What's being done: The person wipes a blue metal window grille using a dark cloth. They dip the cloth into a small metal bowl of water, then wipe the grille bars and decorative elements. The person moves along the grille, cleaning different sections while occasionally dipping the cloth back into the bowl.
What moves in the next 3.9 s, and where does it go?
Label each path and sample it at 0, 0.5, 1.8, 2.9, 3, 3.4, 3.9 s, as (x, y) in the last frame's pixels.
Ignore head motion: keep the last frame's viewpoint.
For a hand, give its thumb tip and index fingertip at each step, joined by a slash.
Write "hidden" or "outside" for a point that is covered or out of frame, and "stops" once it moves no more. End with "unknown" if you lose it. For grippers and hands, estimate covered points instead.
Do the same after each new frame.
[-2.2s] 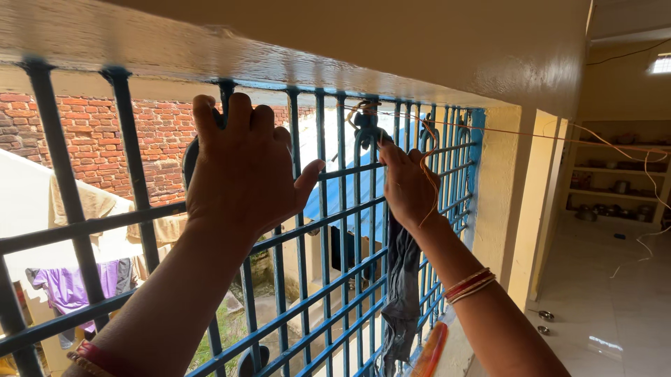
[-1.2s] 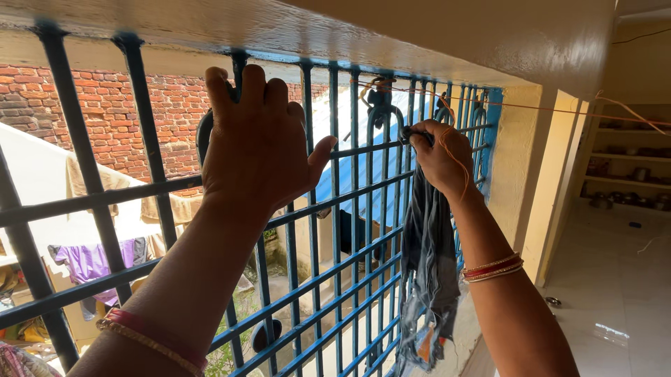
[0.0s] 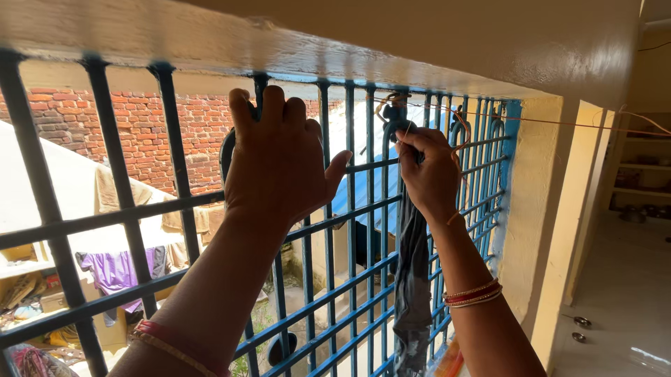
dark tattered cloth: (412, 272) (420, 260) (428, 275) (394, 295) (394, 291) (415, 266) (428, 260)
right hand: (401, 141)/(402, 135) (411, 145)/(402, 136) (411, 160)/(398, 153) (357, 186)/(353, 173) (356, 178)/(352, 166) (400, 166)/(392, 159) (426, 160)/(425, 148)

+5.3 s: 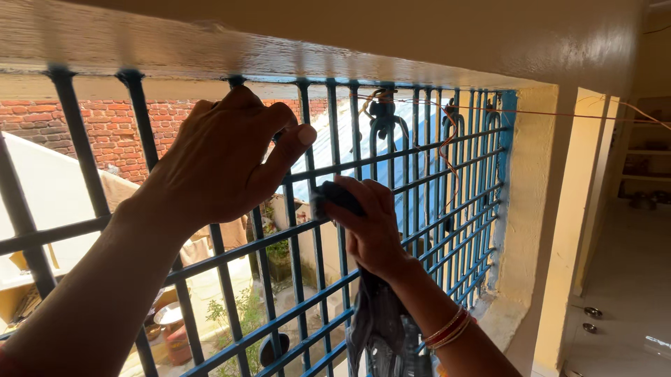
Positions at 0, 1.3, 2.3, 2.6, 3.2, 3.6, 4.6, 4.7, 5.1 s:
dark tattered cloth: (377, 309) (325, 331) (330, 341) (306, 373) (304, 349) (302, 349) (312, 352) (310, 354) (330, 358)
left hand: (306, 141)/(289, 144) (315, 133)/(290, 144) (313, 142)/(292, 145) (299, 253)/(292, 241) (298, 196)/(292, 200) (297, 196)/(291, 201) (297, 199)/(294, 201) (297, 198)/(296, 208) (307, 202)/(328, 184)
right hand: (336, 206)/(316, 201) (294, 208)/(294, 194) (337, 240)/(337, 231) (309, 252)/(300, 234) (339, 242)/(342, 226) (375, 339)/(368, 332) (414, 364)/(392, 362) (385, 323)/(373, 312) (331, 193)/(320, 194)

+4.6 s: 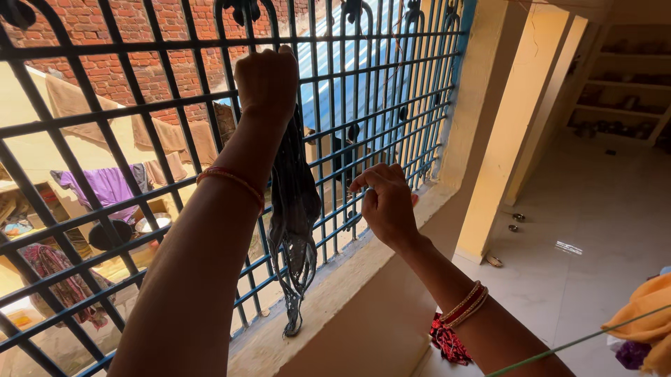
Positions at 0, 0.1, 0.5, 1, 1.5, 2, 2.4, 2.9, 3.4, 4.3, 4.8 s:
dark tattered cloth: (294, 199) (293, 198) (310, 190) (316, 142) (312, 149) (300, 160) (310, 160) (307, 196) (299, 195) (295, 193) (286, 206)
left hand: (275, 73)/(273, 73) (276, 70)/(275, 78) (289, 65)/(306, 48) (252, 61)/(228, 23) (237, 48)/(230, 41) (251, 61)/(225, 40) (266, 67)/(228, 35) (271, 64)/(227, 19) (264, 67)/(217, 18) (256, 59)/(209, 13) (258, 58)/(214, 13)
right hand: (370, 190)/(355, 188) (351, 163)/(342, 156) (308, 60)/(298, 64) (280, 41)/(295, 50) (274, 55)/(287, 56) (265, 61)/(276, 60) (282, 67)/(289, 68) (283, 114)/(290, 111) (264, 108)/(278, 111) (251, 104)/(263, 108) (258, 130)/(266, 135)

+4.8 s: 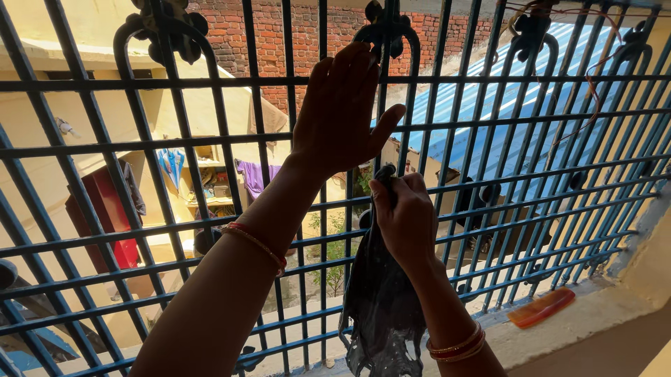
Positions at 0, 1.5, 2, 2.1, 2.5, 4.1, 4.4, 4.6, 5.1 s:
dark tattered cloth: (382, 283) (444, 268) (438, 273) (447, 267) (448, 287) (418, 288) (394, 283) (394, 292) (399, 290)
left hand: (403, 111)/(371, 59) (412, 110)/(373, 68) (415, 99)/(374, 82) (414, 102)/(375, 83) (419, 107)/(379, 84) (371, 108)/(338, 90) (367, 111)/(336, 81) unknown
right hand: (380, 186)/(389, 191) (453, 152)/(464, 160) (445, 173)/(456, 184) (450, 155)/(461, 167) (451, 181)/(463, 191) (413, 165)/(425, 173) (400, 169)/(413, 171) (397, 172)/(411, 178) (396, 182)/(408, 189)

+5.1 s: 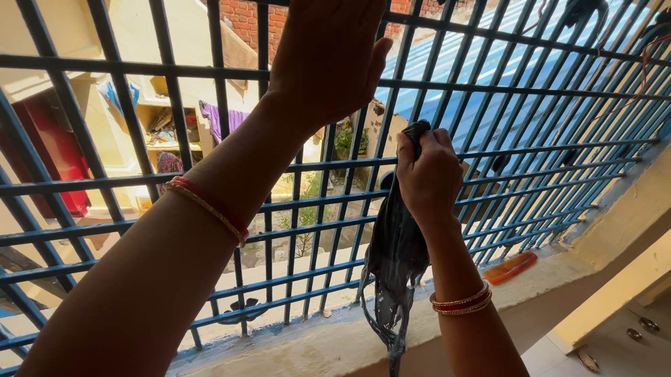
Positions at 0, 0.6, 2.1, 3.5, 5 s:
dark tattered cloth: (396, 246) (367, 235) (330, 275) (396, 248) (416, 230)
right hand: (402, 137)/(412, 145) (375, 124)/(386, 133) (295, 172)/(308, 162) (381, 173)/(388, 160) (452, 91)/(469, 104)

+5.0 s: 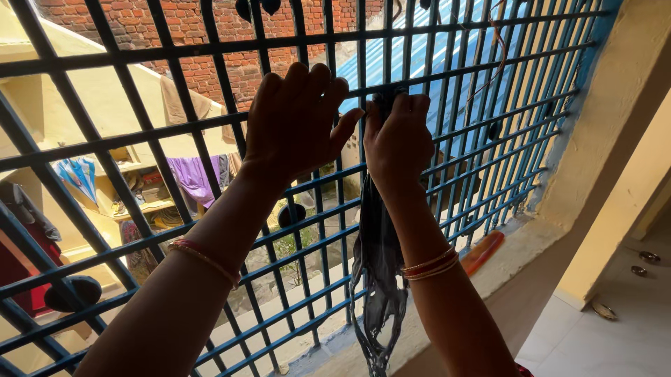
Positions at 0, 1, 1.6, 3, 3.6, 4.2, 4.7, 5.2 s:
dark tattered cloth: (377, 241) (389, 231) (377, 231) (423, 215) (428, 223) (444, 204) (435, 222) (433, 223)
left hand: (357, 112)/(328, 94) (356, 105)/(326, 96) (358, 101)/(327, 96) (380, 106)/(349, 95) (379, 106)/(345, 102) (381, 102)/(347, 97) (376, 99)/(343, 95) (378, 102)/(347, 98)
right hand: (375, 102)/(396, 110) (375, 112)/(393, 122) (360, 104)/(378, 113) (411, 102)/(423, 111) (477, 145)/(444, 132) (435, 91)/(443, 102) (423, 119)/(441, 126) (428, 122)/(442, 129)

